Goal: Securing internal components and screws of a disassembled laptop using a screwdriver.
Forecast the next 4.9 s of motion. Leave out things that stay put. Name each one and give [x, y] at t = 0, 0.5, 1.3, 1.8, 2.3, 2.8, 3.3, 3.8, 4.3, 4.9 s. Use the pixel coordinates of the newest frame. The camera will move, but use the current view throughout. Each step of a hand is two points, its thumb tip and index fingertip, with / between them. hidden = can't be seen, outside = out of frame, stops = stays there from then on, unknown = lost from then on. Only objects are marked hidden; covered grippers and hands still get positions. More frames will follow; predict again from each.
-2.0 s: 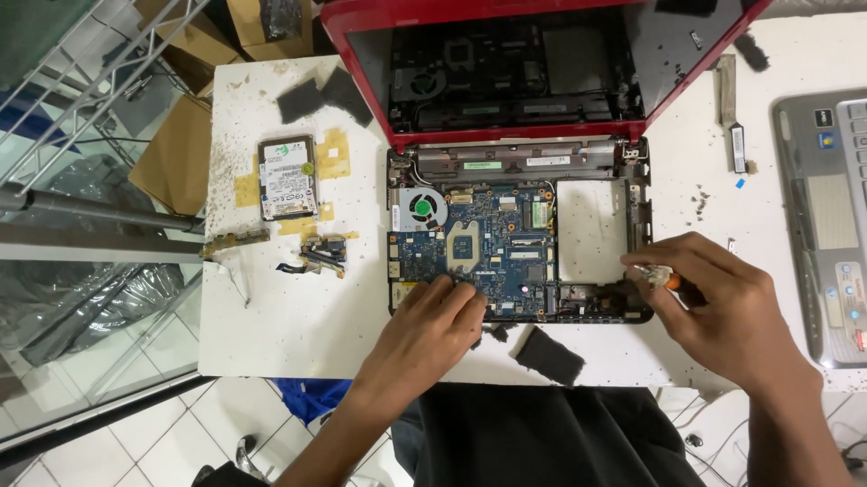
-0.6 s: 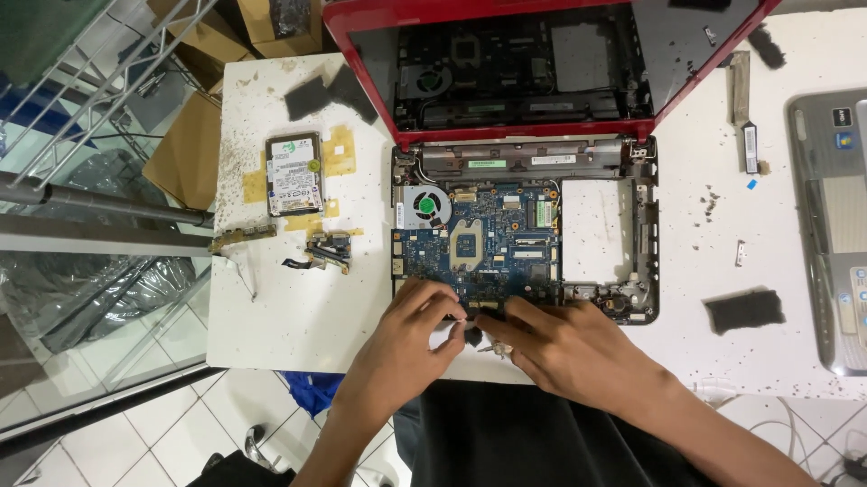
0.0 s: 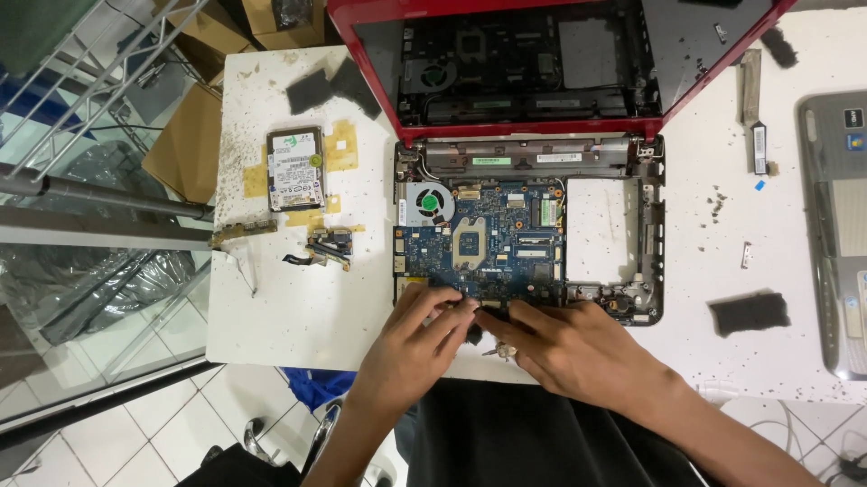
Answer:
orange and black screwdriver: [508, 350] [514, 350] [505, 350] [497, 349] [498, 352] [499, 356] [500, 359] [506, 363] [503, 355] [495, 319]
right hand: [526, 344]/[482, 315] [523, 343]/[491, 319] [520, 342]/[483, 316] [511, 338]/[479, 314] [528, 336]/[480, 314] [529, 331]/[480, 312] [510, 347]/[483, 317] [511, 356]/[493, 325] [506, 356]/[484, 320] [491, 323]/[488, 315]

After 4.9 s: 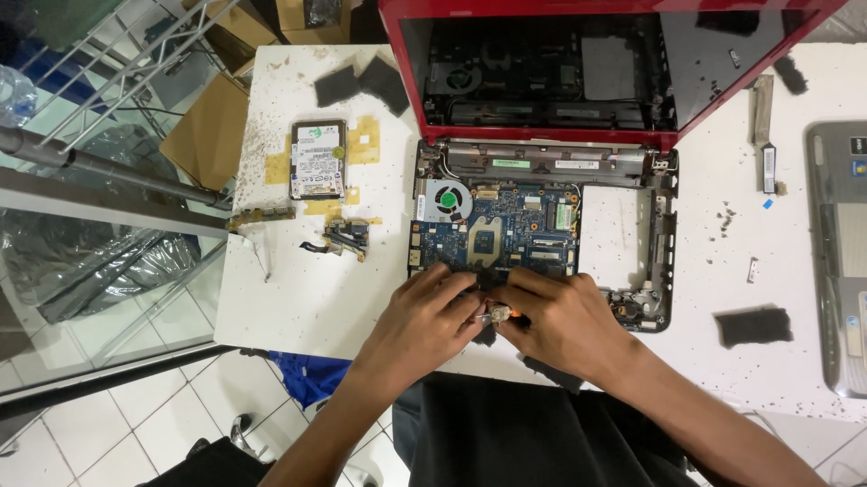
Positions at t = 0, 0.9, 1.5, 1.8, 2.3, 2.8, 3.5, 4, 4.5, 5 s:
orange and black screwdriver: [509, 313] [514, 301] [515, 307] [512, 314] [494, 328] [492, 332] stops
left hand: [478, 306]/[485, 301] [476, 296]/[481, 299] [454, 317]/[451, 299] [449, 302]/[448, 296] [452, 307]/[454, 296] stops
right hand: [506, 316]/[503, 308] [507, 305]/[503, 301] [509, 312]/[494, 298] [505, 316]/[487, 301] [497, 322]/[475, 310] [497, 326]/[480, 317] [497, 326]/[472, 302] stops

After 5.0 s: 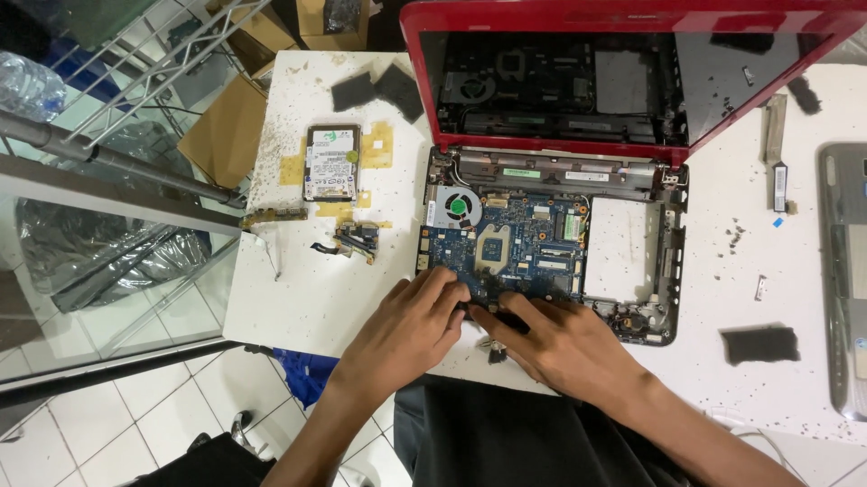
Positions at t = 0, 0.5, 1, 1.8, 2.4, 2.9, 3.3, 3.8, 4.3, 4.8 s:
orange and black screwdriver: [497, 345] [495, 342] [492, 335] [498, 324] [495, 330] [485, 327] [483, 322] [486, 341] [639, 316] [806, 324]
left hand: [461, 315]/[459, 303] [451, 312]/[457, 308] [445, 306]/[459, 312] [451, 302]/[445, 300] [456, 308]/[453, 297] [455, 309]/[454, 294] [457, 311]/[453, 295] [457, 313]/[448, 305] [454, 308]/[447, 300] [486, 308]/[463, 289]
right hand: [509, 329]/[478, 309] [507, 331]/[475, 309] [504, 329]/[474, 305] [503, 326]/[475, 298] [499, 331]/[475, 302] [488, 326]/[480, 307] [479, 324]/[478, 305] [501, 327]/[478, 312] [614, 313]/[608, 277] [775, 323]/[787, 309]

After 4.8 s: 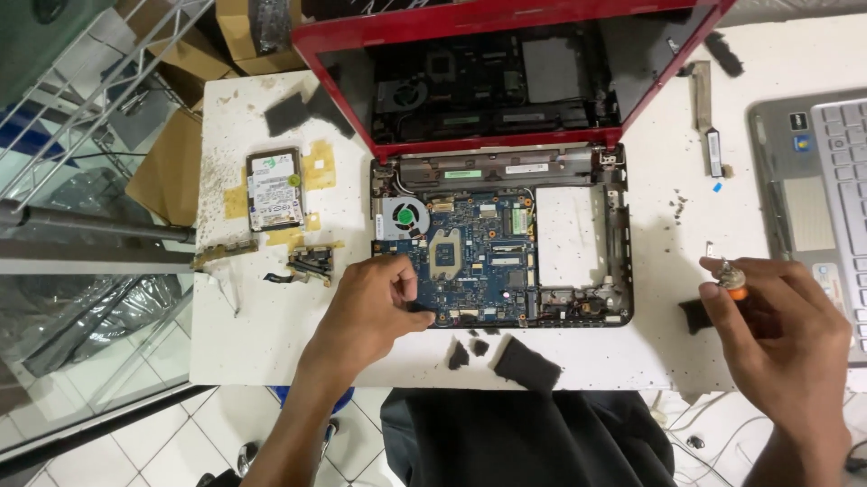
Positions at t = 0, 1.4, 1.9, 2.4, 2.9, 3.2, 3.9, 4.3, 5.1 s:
orange and black screwdriver: [737, 291] [612, 364] [660, 348] [802, 291] [749, 274] [730, 252] [696, 298] [690, 328] [665, 333]
small flat silver-white strip: [709, 250] [709, 250] [709, 250] [709, 250] [709, 250] [684, 273] [620, 332] [590, 320] [587, 322]
left hand: [435, 319]/[407, 305] [531, 373]/[541, 322] [551, 367]/[558, 316] [435, 315]/[440, 292] [493, 306]/[502, 285] [563, 295]/[583, 277] [676, 339]/[697, 299] [628, 298]/[628, 287] [608, 314]/[614, 299]
right hand: [708, 294]/[719, 278] [623, 362]/[591, 300] [639, 354]/[620, 303] [776, 295]/[769, 264] [704, 278]/[728, 269] [728, 257]/[737, 253] [660, 319]/[663, 354] [632, 320]/[610, 315] [616, 319]/[604, 317]

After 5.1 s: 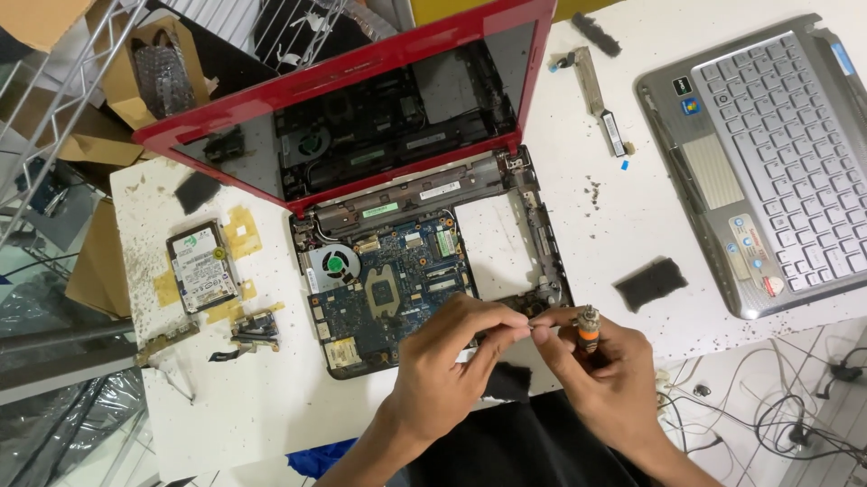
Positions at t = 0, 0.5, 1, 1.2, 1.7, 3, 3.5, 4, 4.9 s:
orange and black screwdriver: [588, 335] [604, 326] [581, 300] [582, 288] [604, 291] [560, 317] [556, 291] [553, 280] [551, 282]
small flat silver-white strip: [532, 327] [548, 361] [527, 329] [519, 313] [522, 311] [521, 313] hidden hidden hidden
left hand: [523, 333]/[522, 320] [549, 404]/[547, 389] [518, 345]/[517, 330] [517, 330]/[507, 319] [524, 316]/[519, 316] [521, 313]/[502, 327] [516, 323]/[515, 301] [516, 312]/[505, 314] [501, 295]/[485, 314]
right hand: [539, 332]/[531, 330] [554, 351]/[543, 359] [533, 326]/[523, 328] [539, 307]/[528, 304] [568, 299]/[554, 297] [534, 328]/[539, 316] [527, 322]/[551, 316] [527, 318]/[557, 301] [524, 331]/[550, 314]

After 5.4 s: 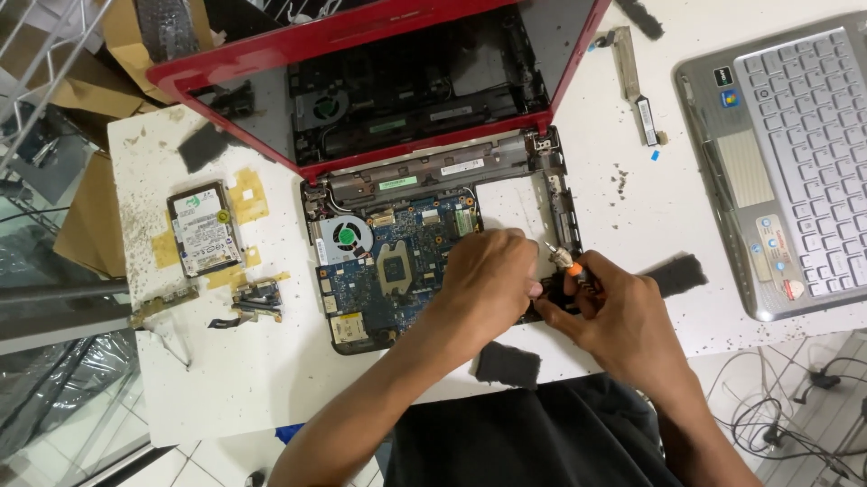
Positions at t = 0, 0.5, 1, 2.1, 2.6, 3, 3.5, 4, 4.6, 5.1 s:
orange and black screwdriver: [574, 271] [577, 272] [577, 266] [585, 271] [584, 273] [658, 249] [753, 231] [730, 231] [727, 236] [641, 278]
left hand: [526, 291]/[515, 292] [524, 280]/[507, 300] [515, 275]/[512, 287] [527, 290]/[524, 300] [525, 304]/[513, 316] [540, 316]/[527, 296] [534, 312]/[535, 287] [533, 311]/[537, 284] [539, 303]/[538, 286] [503, 304]/[494, 302]
right hand: [544, 314]/[570, 300] [544, 320]/[573, 305] [544, 315]/[573, 297] [552, 309]/[575, 300] [550, 315]/[577, 299] [634, 277]/[619, 281] [760, 248]/[728, 246] [732, 248]/[715, 246] [728, 251]/[713, 247] [645, 296]/[643, 277]

